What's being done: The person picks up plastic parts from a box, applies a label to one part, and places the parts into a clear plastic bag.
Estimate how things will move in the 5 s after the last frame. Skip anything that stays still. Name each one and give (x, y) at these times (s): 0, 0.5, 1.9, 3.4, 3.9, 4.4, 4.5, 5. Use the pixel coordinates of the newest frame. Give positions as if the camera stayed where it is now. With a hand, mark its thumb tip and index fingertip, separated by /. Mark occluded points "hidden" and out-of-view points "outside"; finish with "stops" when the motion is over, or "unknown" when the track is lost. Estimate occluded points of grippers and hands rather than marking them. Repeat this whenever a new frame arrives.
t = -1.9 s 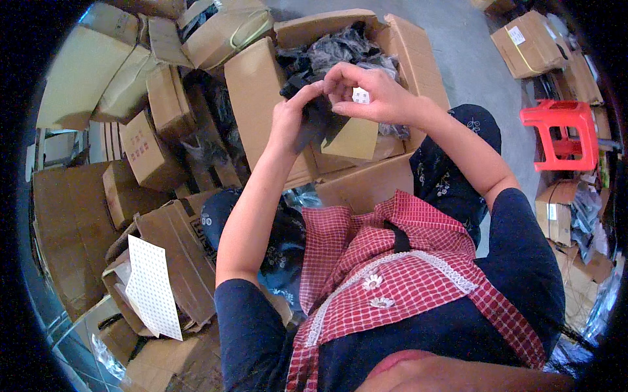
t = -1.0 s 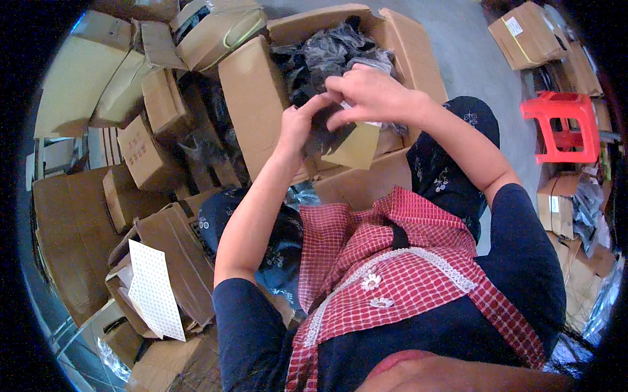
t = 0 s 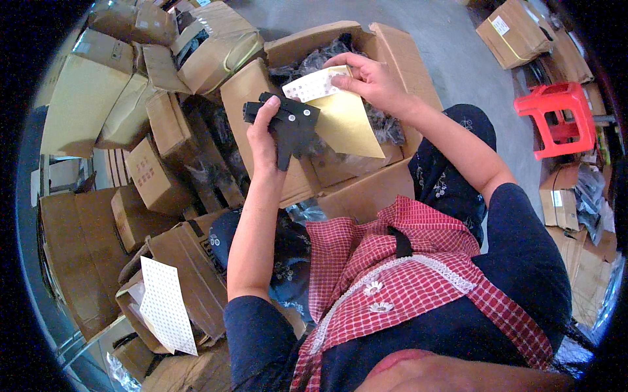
stack of black plastic parts: (290, 124) (282, 125) (286, 134) (298, 134) (289, 132) (297, 137) (298, 138) (293, 131)
sticker sheet with yellow backing: (339, 113) (341, 123) (323, 109) (335, 124) (328, 111) (330, 116) stops
left hand: (274, 100)/(286, 100) (269, 99)/(281, 100) (281, 113)/(288, 104) (319, 130)/(299, 120) (299, 115)/(281, 112) (306, 116)/(295, 114) (306, 114)/(296, 114) (292, 103)/(300, 111)
right hand: (333, 84)/(326, 68) (338, 86)/(331, 76) (351, 97)/(326, 104) (326, 107)/(316, 97) (330, 90)/(328, 83) (335, 90)/(331, 83) (336, 90)/(331, 84) (342, 95)/(329, 89)

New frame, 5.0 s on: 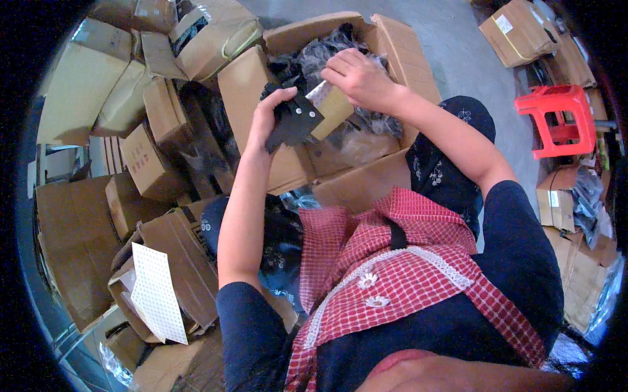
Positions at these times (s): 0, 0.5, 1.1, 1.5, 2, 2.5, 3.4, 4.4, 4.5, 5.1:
stack of black plastic parts: (291, 118) (287, 120) (326, 133) (327, 136) (334, 134) (339, 144) (333, 147) (320, 145) (316, 142) (315, 126)
sticker sheet with yellow backing: (331, 108) (341, 124) (343, 156) stops
left hand: (292, 89)/(300, 97) (280, 93)/(289, 99) (309, 87)/(333, 102) (315, 90)/(330, 105) (321, 97)/(338, 110) (316, 105)/(341, 108) (308, 104)/(337, 118) (321, 108)/(333, 108) (310, 104)/(324, 101) (299, 102)/(318, 108)
right hand: (342, 82)/(329, 75) (341, 97)/(335, 94) (322, 118)/(322, 117) (329, 124)/(331, 122) (323, 113)/(332, 112) (323, 136)/(314, 124) (336, 135)/(322, 129) (318, 132)/(315, 97) (317, 159)/(310, 112) (334, 196)/(312, 160)

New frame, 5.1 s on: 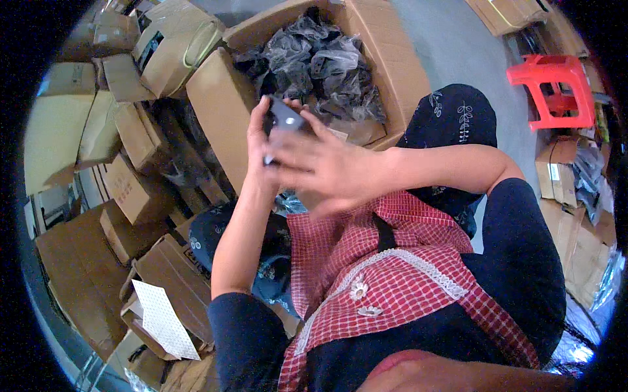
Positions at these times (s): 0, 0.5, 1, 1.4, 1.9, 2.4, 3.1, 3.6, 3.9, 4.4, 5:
stack of black plastic parts: (285, 122) (264, 121) (308, 130) (321, 110) (318, 39) (335, 15) outside (332, 26) (311, 52) (283, 61) (272, 64)
clear plastic bag: hidden hidden hidden hidden hidden hidden (251, 87) (311, 171) (263, 121) (288, 119) (279, 133)
left hand: (263, 98)/(285, 101) (226, 97)/(247, 92) (294, 95)/(299, 94) (303, 80)/(321, 89) (355, 134)/(353, 126) (324, 96)/(325, 86) (242, 102)/(243, 99) (262, 167)/(260, 165) (200, 147)/(211, 128) (241, 136)/(228, 129) (253, 136)/(249, 140)
right hand: (312, 203)/(282, 168) (308, 131)/(283, 98) (320, 161)/(299, 101) (332, 141)/(311, 105) (325, 78)/(316, 43) (328, 38)/(325, 16) (355, 12)/outside (329, 38)/(330, 15) (316, 77)/(297, 60) (289, 75)/(281, 63) (295, 79)/(291, 79)

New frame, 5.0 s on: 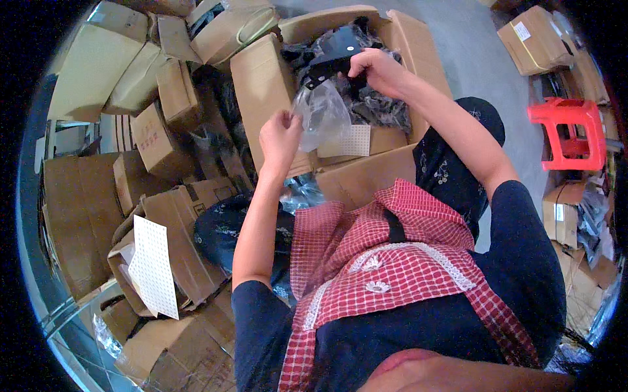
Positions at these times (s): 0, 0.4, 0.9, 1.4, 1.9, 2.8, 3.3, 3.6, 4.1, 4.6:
stack of black plastic parts: (334, 53) (325, 77) (336, 68) (316, 124) (337, 130) (314, 136) (309, 168) (307, 182) (301, 188) (309, 180)
clear plastic bag: (322, 116) (294, 103) (315, 107) (302, 122) (327, 130) (310, 138) (305, 172) (303, 185) (301, 187) (307, 183)
left hand: (296, 115)/(291, 119) (301, 116)/(296, 113) (296, 114)/(293, 104) (275, 109)/(281, 102) (327, 131)/(331, 118) (297, 122)/(302, 106) (287, 177)/(287, 177) (314, 156)/(301, 151) (317, 163)/(316, 160) (312, 165)/(310, 157)
right hand: (350, 70)/(346, 69) (344, 101)/(332, 61) (349, 94)/(349, 49) (349, 130)/(313, 109) (346, 140)/(344, 122) (324, 124)/(310, 121) (326, 198)/(324, 191) (331, 203)/(326, 197) (328, 194)/(322, 191) (324, 168)/(320, 165)

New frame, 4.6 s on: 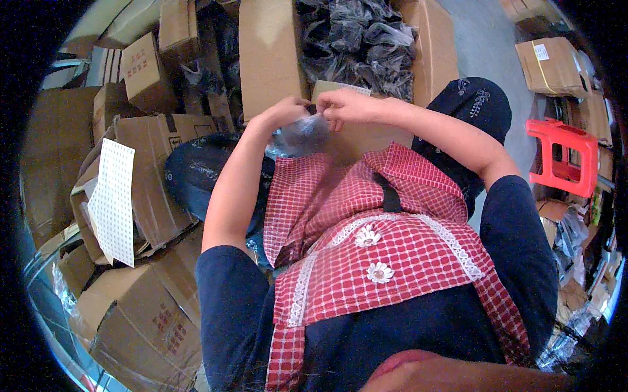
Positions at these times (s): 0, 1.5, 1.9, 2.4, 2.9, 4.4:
stack of black plastic parts: (304, 131) (353, 130) (348, 126) (349, 121) (350, 122) (345, 126)
clear plastic bag: (302, 134) (351, 134) (350, 130) (349, 129) (350, 129) (345, 129)
left hand: (310, 117)/(309, 111) (337, 140)/(330, 134) (324, 126)/(316, 122) (332, 128)/(330, 117) (335, 127)/(339, 128) (323, 139)/(324, 137)
right hand: (325, 119)/(322, 115) (366, 140)/(372, 119) (365, 113)/(368, 110) (369, 125)/(354, 119) (365, 123)/(352, 115) (368, 135)/(363, 130)

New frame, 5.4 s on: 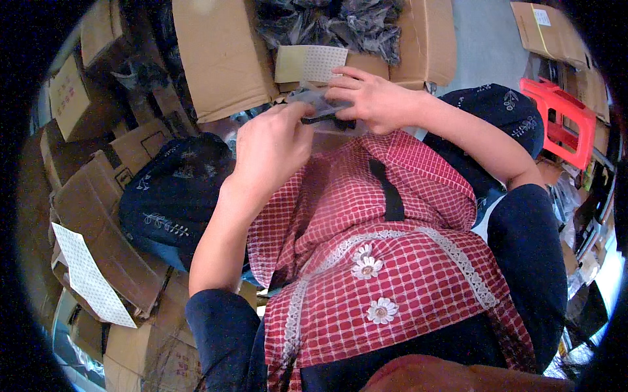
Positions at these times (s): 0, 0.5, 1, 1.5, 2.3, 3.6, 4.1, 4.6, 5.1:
stack of black plastic parts: (324, 111) (312, 103) (303, 99) (285, 100) (324, 94) (464, 112) (359, 119) (314, 123) hidden
clear plastic bag: (324, 113) (310, 108) (309, 106) (281, 105) (321, 90) (468, 114) (360, 120) (310, 123) hidden
large open cardboard box: (318, 36) (318, 36) (318, 36) (318, 36) (318, 36) (318, 36) (310, 44) (297, 49) (307, 62)
left hand: (303, 125)/(306, 107) (272, 95)/(280, 90) (287, 114)/(287, 119) (258, 88)/(260, 93) (277, 96)/(282, 92) (241, 98)/(263, 101) (226, 77)/(259, 97) (248, 87)/(276, 91) (278, 137)/(274, 146)
right hand: (367, 122)/(344, 114) (338, 113)/(330, 99) (313, 104)/(309, 92) (296, 119)/(296, 103) (351, 82)/(342, 79) (515, 112)/(508, 108) (384, 110)/(380, 111) (325, 134)/(323, 133) (359, 174)/(359, 171)

